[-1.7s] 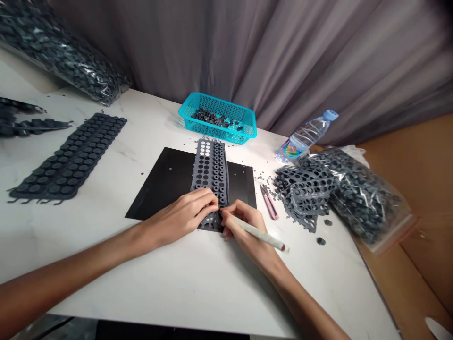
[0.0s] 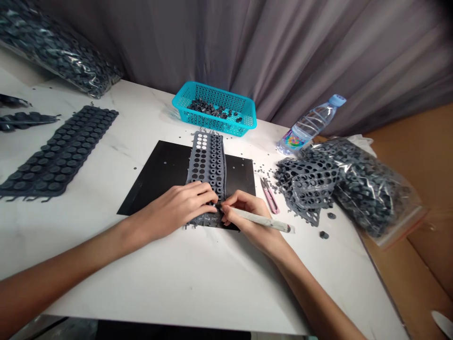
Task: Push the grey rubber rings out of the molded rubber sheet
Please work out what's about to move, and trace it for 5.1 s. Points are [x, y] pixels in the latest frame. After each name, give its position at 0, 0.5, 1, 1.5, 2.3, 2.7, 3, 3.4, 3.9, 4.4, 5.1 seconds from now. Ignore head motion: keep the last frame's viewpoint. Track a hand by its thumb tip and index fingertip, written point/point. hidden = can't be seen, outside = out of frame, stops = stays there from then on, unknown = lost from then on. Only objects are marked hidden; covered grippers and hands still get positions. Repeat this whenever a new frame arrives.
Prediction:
white pen-shaped tool: [258, 219] [248, 237] [263, 217] [259, 220] [257, 224] [249, 236] [272, 217] [282, 210] [276, 209] [274, 209] [269, 209]
small grey rubber ring: hidden hidden hidden hidden hidden hidden [196, 181] [211, 198] [215, 205] [217, 204] hidden
left hand: [215, 206]/[214, 211] [209, 204]/[213, 209] [209, 207]/[215, 208] [211, 207]/[215, 209] [214, 212]/[215, 208] [207, 194]/[209, 199] [202, 177]/[199, 179] [211, 193]/[215, 194] [214, 200]/[221, 203] [213, 197]/[224, 197] [224, 103]/[233, 99]
right hand: [224, 207]/[227, 213] [220, 212]/[226, 220] [227, 207]/[227, 210] [223, 206]/[224, 211] [221, 209]/[222, 214] [218, 211]/[225, 220] [232, 199]/[235, 205] [242, 191]/[245, 198] [240, 193]/[242, 200] stops

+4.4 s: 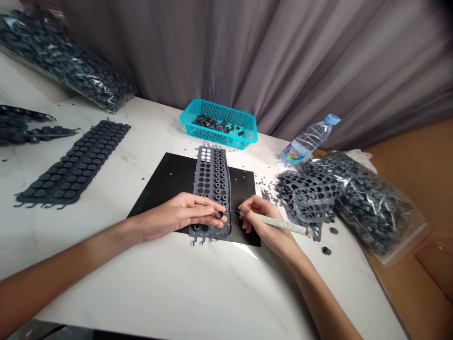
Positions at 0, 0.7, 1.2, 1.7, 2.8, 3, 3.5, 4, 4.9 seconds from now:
grey perforated rubber sheet: [212, 189] [212, 189] [213, 187] [208, 191] [207, 195] [206, 195] [208, 199] stops
white pen-shaped tool: [275, 222] [270, 222] [270, 224] [267, 227] [265, 230] [266, 232] [264, 237] [272, 225] [269, 226]
small grey rubber ring: hidden hidden hidden hidden hidden hidden hidden [219, 202] [213, 185]
left hand: [217, 209]/[226, 209] [228, 120]/[236, 116] [222, 218]/[226, 209] [215, 224]/[218, 215] [218, 220]/[219, 222] [219, 221]/[221, 221] [208, 173]/[207, 176] [218, 197]/[222, 198] [214, 179]/[216, 179]
right hand: [241, 206]/[243, 212] [242, 205]/[242, 209] [235, 212]/[237, 215] [233, 219]/[234, 220] [232, 225]/[231, 224] [232, 224]/[231, 226] [230, 228]/[234, 229] [237, 214]/[239, 216] [236, 215]/[237, 216]

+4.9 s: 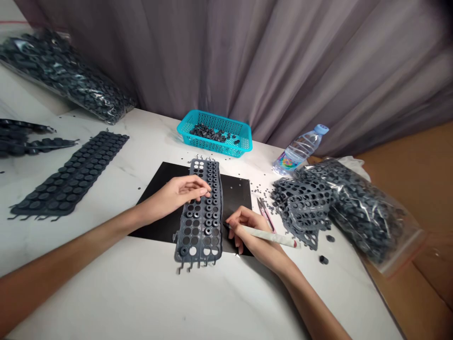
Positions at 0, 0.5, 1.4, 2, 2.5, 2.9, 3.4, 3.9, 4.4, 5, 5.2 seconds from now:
white pen-shaped tool: [263, 234] [264, 235] [254, 244] [255, 249] [267, 240] [264, 238] [263, 237] [262, 238] [262, 238] [260, 245] [267, 237]
bunch of grey rubber rings: hidden hidden hidden hidden hidden hidden [205, 214] hidden hidden hidden [194, 180]
left hand: [208, 187]/[211, 188] [219, 147]/[222, 150] [207, 232]/[210, 232] [210, 235]/[210, 237] [197, 195]/[196, 193] [216, 220]/[222, 221] [218, 198]/[216, 207] [216, 227]/[219, 225] [215, 226]/[219, 224] [204, 194]/[211, 194] [195, 174]/[196, 177]
right hand: [230, 223]/[231, 225] [231, 224]/[231, 225] [223, 239]/[222, 238] [219, 238]/[221, 242] [228, 230]/[234, 232] [230, 233]/[231, 230] [230, 234]/[230, 230] [231, 233]/[230, 230] [230, 233]/[229, 229] [228, 232]/[233, 236] [232, 226]/[234, 228]

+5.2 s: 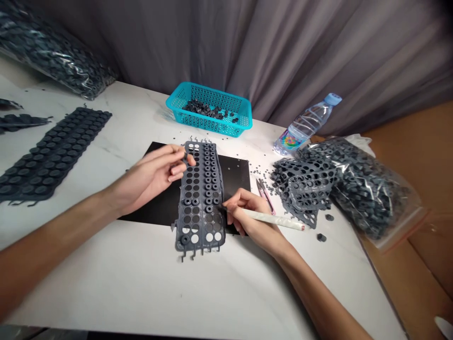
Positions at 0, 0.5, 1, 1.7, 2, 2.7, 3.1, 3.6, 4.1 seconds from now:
bunch of grey rubber rings: [184, 159] hidden hidden hidden hidden [181, 169] [194, 186] hidden hidden
left hand: [185, 152]/[186, 155] [204, 176]/[192, 191] [208, 213]/[213, 210] [207, 213]/[210, 209] [206, 213]/[209, 208] [185, 156]/[183, 163] [204, 174]/[203, 188] [220, 191]/[217, 196] [217, 203]/[216, 201]
right hand: [228, 208]/[230, 209] [222, 213]/[221, 210] [223, 215]/[222, 212] [223, 216]/[223, 213] [222, 216]/[223, 214] [228, 202]/[232, 204] [229, 205]/[232, 205] stops

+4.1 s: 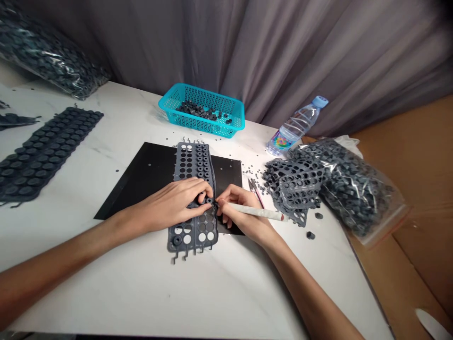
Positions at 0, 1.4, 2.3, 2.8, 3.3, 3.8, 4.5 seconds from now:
bunch of grey rubber rings: hidden [180, 181] [174, 171] [171, 166] [185, 184] [186, 193] [190, 199]
left hand: [209, 203]/[208, 201] [192, 169]/[187, 183] [206, 205]/[206, 203] [185, 164]/[184, 172] [191, 178]/[200, 179] [196, 178]/[207, 189] [207, 205]/[212, 199]
right hand: [220, 205]/[222, 205] [214, 207]/[218, 209] [214, 207]/[216, 209] [215, 206]/[217, 209] [216, 198]/[218, 202] [215, 193]/[218, 197] [214, 194]/[216, 200]

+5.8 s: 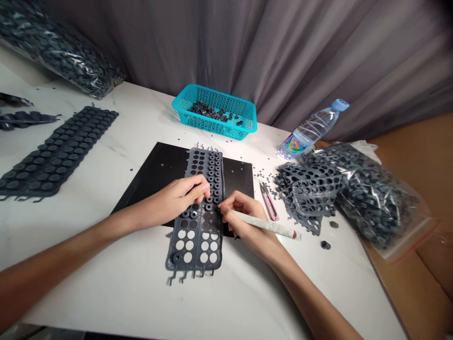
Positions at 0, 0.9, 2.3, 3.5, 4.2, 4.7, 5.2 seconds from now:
white pen-shaped tool: [260, 223] [257, 221] [257, 223] [265, 215] [264, 216] [262, 225] [266, 215]
bunch of grey rubber rings: hidden hidden hidden [199, 188] hidden hidden [184, 181]
left hand: [210, 185]/[204, 198] [210, 211]/[209, 206] [209, 211]/[210, 207] [210, 179]/[208, 189] [223, 201]/[217, 202] [220, 197]/[222, 200] [199, 167]/[186, 180]
right hand: [224, 211]/[225, 213] [220, 212]/[220, 211] [221, 213]/[222, 214] [230, 204]/[231, 203] [229, 208]/[231, 207] [227, 208]/[229, 212] [231, 199]/[232, 201]

